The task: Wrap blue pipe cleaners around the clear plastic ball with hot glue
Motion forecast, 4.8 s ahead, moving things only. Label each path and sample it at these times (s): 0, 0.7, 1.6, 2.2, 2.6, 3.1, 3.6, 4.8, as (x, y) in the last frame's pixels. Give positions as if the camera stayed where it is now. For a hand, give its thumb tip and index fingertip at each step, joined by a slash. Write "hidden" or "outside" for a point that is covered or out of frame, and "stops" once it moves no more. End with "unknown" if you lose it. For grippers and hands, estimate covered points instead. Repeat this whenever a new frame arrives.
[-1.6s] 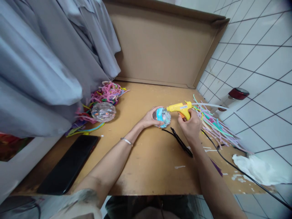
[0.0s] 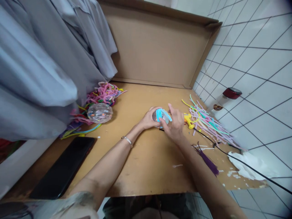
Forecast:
blue pipe cleaner: (166, 115) (172, 122) (171, 124) stops
right hand: (162, 118)/(165, 106) (166, 119)/(163, 118) (165, 121)/(162, 121) stops

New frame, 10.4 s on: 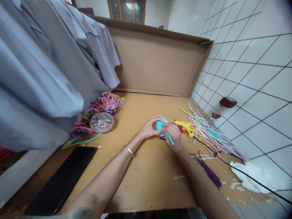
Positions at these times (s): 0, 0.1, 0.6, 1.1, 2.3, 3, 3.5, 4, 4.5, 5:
right hand: (164, 131)/(160, 130) (164, 131)/(160, 130) (170, 126)/(166, 121) (168, 121)/(162, 120) (169, 120)/(162, 119) (170, 122)/(161, 120) (162, 126)/(162, 121) stops

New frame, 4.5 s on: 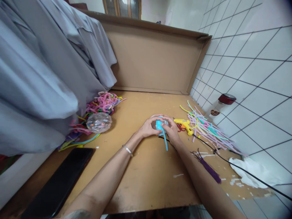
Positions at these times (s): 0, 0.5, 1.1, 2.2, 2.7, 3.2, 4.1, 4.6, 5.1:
blue pipe cleaner: (164, 136) (165, 136) (164, 135) (162, 136) (162, 136) (163, 135) (164, 134) (163, 126) (166, 125)
right hand: (161, 124)/(161, 120) (161, 124)/(161, 119) (162, 124)/(162, 119) (161, 125)/(160, 119) (160, 126)/(160, 118) (165, 130)/(159, 118) (164, 129)/(161, 117) (162, 126)/(160, 117) (163, 124)/(163, 120)

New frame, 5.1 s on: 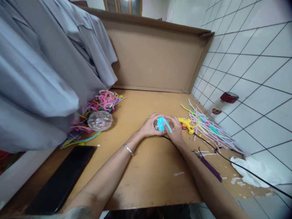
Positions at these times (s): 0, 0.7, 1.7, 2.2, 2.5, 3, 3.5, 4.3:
blue pipe cleaner: (167, 124) (171, 121) (158, 121) (158, 122) (157, 122) (157, 123) (159, 124) (157, 123)
left hand: (164, 133)/(165, 118) (165, 134)/(167, 119) (162, 129)/(160, 115) (161, 130)/(160, 116) (161, 131)/(160, 116) (161, 133)/(162, 117) (162, 134)/(163, 118) (161, 132)/(160, 117)
right hand: (164, 123)/(164, 118) (166, 120)/(164, 122) (163, 122)/(162, 116) (163, 123)/(162, 118) (168, 121)/(164, 120) (168, 121)/(166, 122) (169, 121)/(166, 123) (177, 117)/(174, 119)

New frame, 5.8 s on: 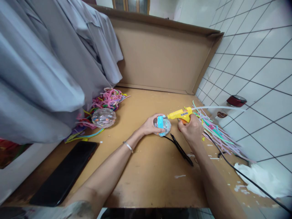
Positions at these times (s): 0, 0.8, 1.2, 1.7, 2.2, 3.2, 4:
yellow hot glue gun: (182, 114) (182, 114) (182, 114) (182, 114) (183, 113) (183, 113) (184, 121)

